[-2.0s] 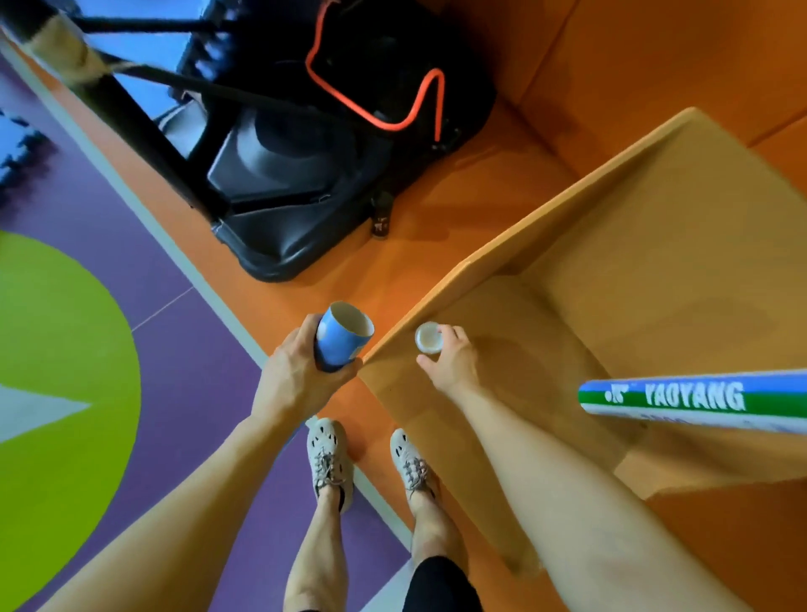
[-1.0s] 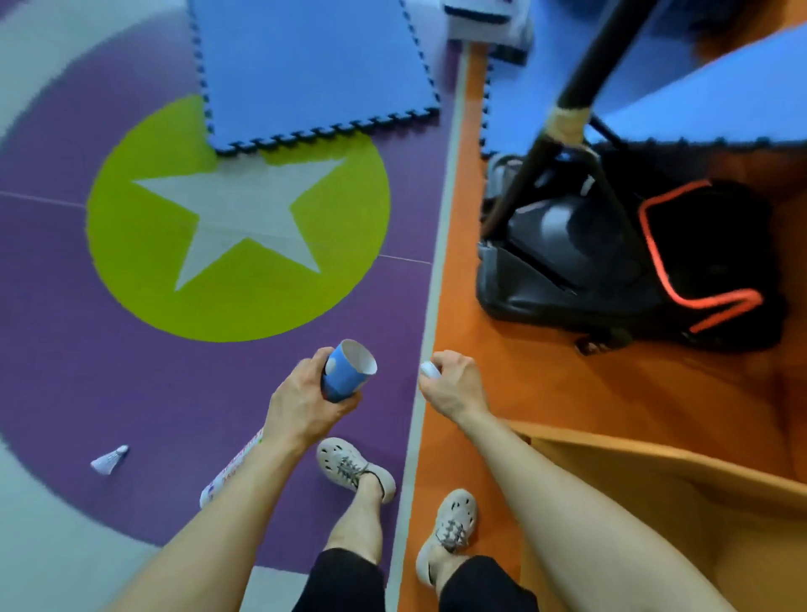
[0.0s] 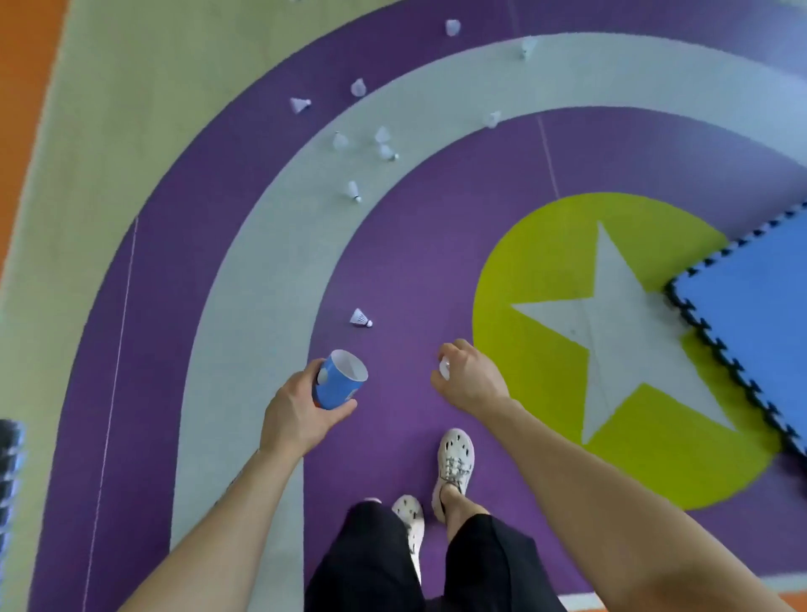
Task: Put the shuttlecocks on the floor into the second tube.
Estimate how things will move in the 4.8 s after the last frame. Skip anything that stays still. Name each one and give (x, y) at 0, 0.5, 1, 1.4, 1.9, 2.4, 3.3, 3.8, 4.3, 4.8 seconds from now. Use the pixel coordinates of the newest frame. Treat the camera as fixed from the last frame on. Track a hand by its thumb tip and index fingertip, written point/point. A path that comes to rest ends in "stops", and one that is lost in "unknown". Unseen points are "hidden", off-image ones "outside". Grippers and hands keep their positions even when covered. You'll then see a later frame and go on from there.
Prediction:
blue and white badminton tube: (328, 389) (269, 333) (283, 350) (288, 340) (307, 282) (312, 248) (288, 196) (290, 197) (312, 192) (314, 186)
white round tube lid: (444, 368) (365, 296) (350, 270) (341, 255) (331, 239) (352, 209) hidden hidden (347, 138) (347, 145)
white shuttlecock: (362, 318) (362, 318) (362, 318) (361, 323) (315, 246) hidden hidden hidden hidden hidden
white shuttlecock: (353, 191) (353, 191) (353, 191) (353, 191) (353, 191) (353, 191) (353, 191) (342, 176) (330, 138) hidden
left hand: (358, 402)/(331, 369) (297, 331)/(268, 311) (318, 326)/(295, 311) (313, 318)/(294, 305) (324, 273)/(305, 263) (328, 235)/(305, 224) (315, 197)/(310, 177) (308, 187)/(292, 176) (327, 175)/(314, 159) (330, 173)/(317, 153)
right hand: (437, 371)/(444, 364) (363, 294)/(366, 291) (360, 295)/(352, 300) (364, 315)/(363, 315) (323, 241)/(322, 243) (351, 214)/(344, 213) (355, 187)/(350, 180) (344, 167)/(343, 170) (336, 137)/(338, 139) (341, 149)/(336, 146)

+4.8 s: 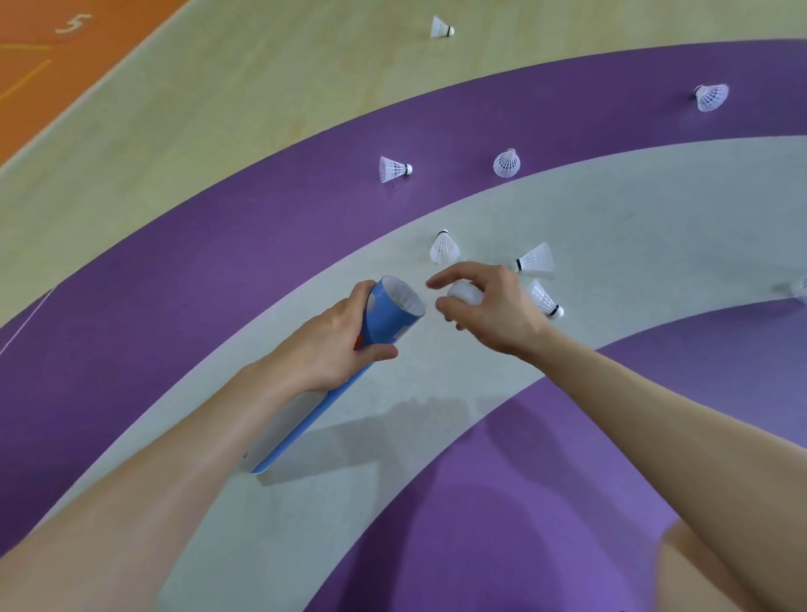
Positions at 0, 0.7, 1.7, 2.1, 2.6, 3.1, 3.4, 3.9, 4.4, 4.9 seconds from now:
blue and white badminton tube: (338, 372) (373, 332) (375, 364) (395, 334) (375, 343) (385, 325) (405, 305) (430, 325) (572, 299) (787, 236)
white round tube lid: (465, 293) (499, 293) (529, 265) (544, 251) (486, 281) (505, 304) (499, 302) (544, 303) (735, 316) outside
white shuttlecock: (545, 300) hidden (540, 286) (498, 242) (438, 283) (424, 256) hidden hidden hidden hidden
left hand: (395, 346)/(378, 285) (424, 314)/(390, 248) (467, 362)/(467, 297) (432, 344)/(424, 281) (428, 337)/(410, 272) (437, 312)/(400, 241) (438, 304)/(396, 269) (476, 318)/(443, 282) (620, 312)/(594, 270) outside
right hand: (443, 300)/(431, 287) (488, 301)/(482, 296) (536, 317)/(527, 302) (518, 242)/(512, 242) (458, 288)/(447, 274) (503, 316)/(490, 297) (497, 310)/(483, 295) (540, 309)/(527, 299) (728, 321)/(712, 315) outside

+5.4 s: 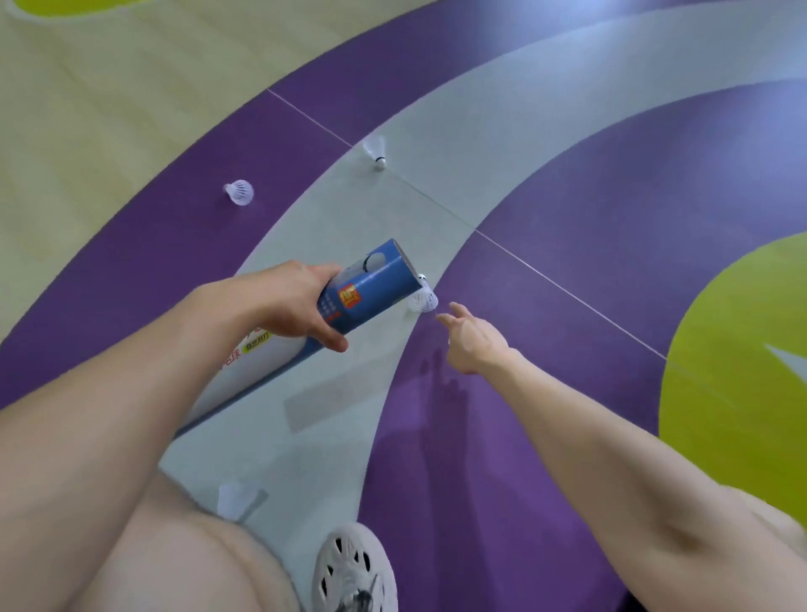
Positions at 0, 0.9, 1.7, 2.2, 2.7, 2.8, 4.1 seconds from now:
blue and white badminton tube: (296, 334) (290, 222) (256, 242) (276, 237) (307, 150) (305, 160) (240, 188)
white round tube lid: (458, 281) (433, 129) (351, 132) (386, 155) (427, 150) (423, 148) (258, 75)
white shuttlecock: (424, 297) (405, 140) hidden hidden hidden hidden hidden
white shuttlecock: (376, 151) (376, 151) (376, 151) (376, 151) (376, 151) (376, 151) (240, 90)
left hand: (349, 350)/(346, 297) (315, 239)/(309, 199) (290, 252)/(266, 220) (303, 245)/(287, 209) (336, 147)/(320, 115) (335, 156)/(319, 128) (268, 173)/(231, 168)
right hand: (463, 348)/(442, 317) (411, 132)/(416, 133) (336, 148)/(321, 137) (378, 166)/(372, 166) (426, 160)/(423, 156) (420, 158)/(417, 152) (250, 82)/(251, 88)

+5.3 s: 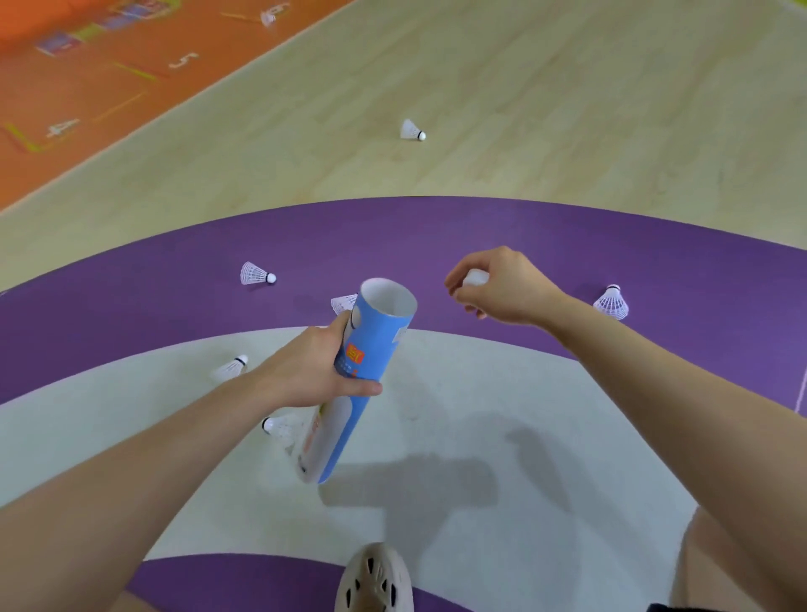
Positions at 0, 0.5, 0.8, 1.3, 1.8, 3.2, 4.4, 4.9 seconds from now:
blue and white badminton tube: (351, 381) (430, 337) (481, 330) (467, 328) (412, 312) (283, 318) (233, 378) (296, 333)
white round tube lid: (475, 278) (564, 332) (605, 346) (578, 334) (544, 247) (422, 277) (349, 310) (398, 236)
white shuttlecock: (612, 303) (612, 303) (612, 303) (611, 300) (520, 245) hidden hidden hidden
white shuttlecock: (280, 429) (280, 429) (280, 429) (280, 429) (280, 429) (280, 429) (317, 328) (370, 268)
left hand: (383, 389)/(368, 331) (478, 349)/(465, 306) (536, 335)/(523, 295) (511, 331)/(497, 297) (451, 309)/(432, 280) (325, 309)/(306, 277) (271, 372)/(260, 338) (325, 345)/(315, 312)
right hand: (464, 291)/(452, 288) (564, 342)/(553, 343) (593, 354)/(597, 336) (578, 321)/(598, 292) (536, 251)/(533, 246) (409, 279)/(409, 282) (339, 315)/(337, 316) (376, 246)/(374, 249)

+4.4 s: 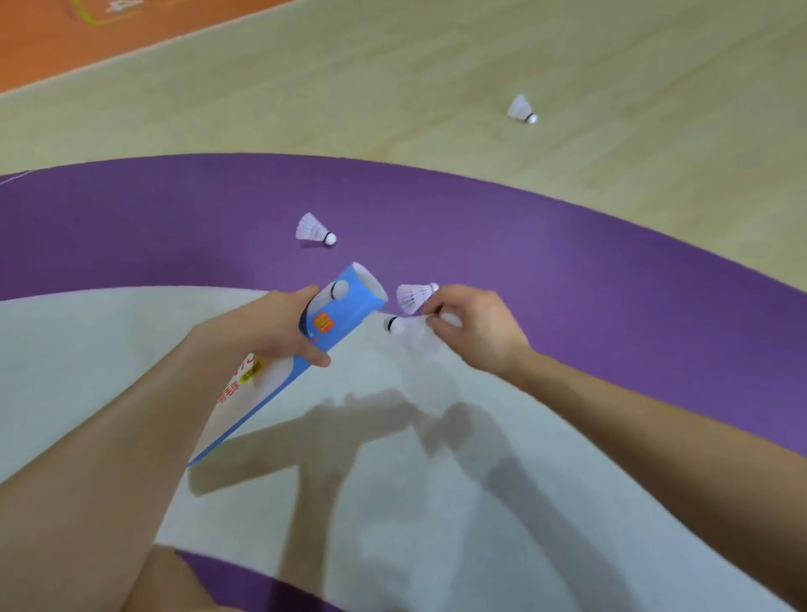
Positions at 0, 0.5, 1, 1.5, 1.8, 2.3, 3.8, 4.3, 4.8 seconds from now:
blue and white badminton tube: (284, 360) (380, 330) (386, 332) (320, 318) (298, 327) (304, 308) (148, 494) (107, 523) (135, 478)
white round tube lid: (450, 317) (569, 246) (545, 272) (464, 315) (439, 295) hidden (253, 424) (265, 343) (275, 282)
white shuttlecock: (414, 333) (580, 291) (496, 296) (401, 248) hidden hidden hidden hidden hidden
white shuttlecock: (269, 338) (269, 338) (269, 338) (269, 338) (269, 338) (269, 338) (269, 338) (255, 318) (237, 292)
left hand: (331, 364)/(324, 317) (410, 353)/(409, 308) (408, 355)/(409, 311) (358, 328)/(347, 282) (329, 342)/(313, 304) (331, 330)/(323, 290) (198, 490)/(172, 452) (173, 490)/(138, 458) (198, 440)/(151, 416)
right hand: (436, 319)/(432, 319) (534, 253)/(530, 255) (542, 287)/(528, 251) (454, 334)/(464, 303) (448, 300)/(441, 293) (423, 303)/(408, 302) (241, 449)/(207, 435) (256, 350)/(241, 356) (249, 286)/(247, 290)

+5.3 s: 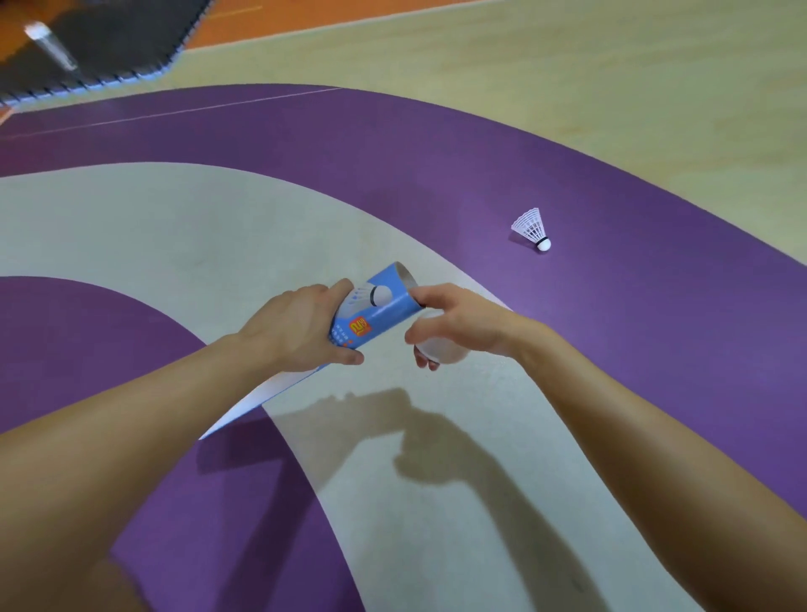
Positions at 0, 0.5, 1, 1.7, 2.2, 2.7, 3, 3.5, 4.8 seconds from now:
blue and white badminton tube: (313, 347) (322, 340) (424, 275) (451, 207) (471, 223) (555, 121) (666, 135) (637, 152) (719, 135)
white round tube lid: (441, 350) (520, 246) (628, 243) hidden hidden outside outside outside outside
white shuttlecock: (532, 230) (532, 230) (532, 230) (532, 230) (536, 242) (768, 45) outside outside hidden
left hand: (361, 359)/(340, 312) (378, 336)/(357, 291) (472, 280)/(448, 236) (492, 227)/(473, 178) (488, 255)/(488, 206) (588, 146)/(597, 105) (683, 162)/(720, 116) (660, 181)/(677, 142) (788, 153)/(801, 101)
right hand: (408, 336)/(394, 320) (511, 276)/(502, 234) (629, 246)/(625, 243) (583, 244)/(584, 236) (544, 235)/(541, 230) outside/(793, 58) outside outside outside

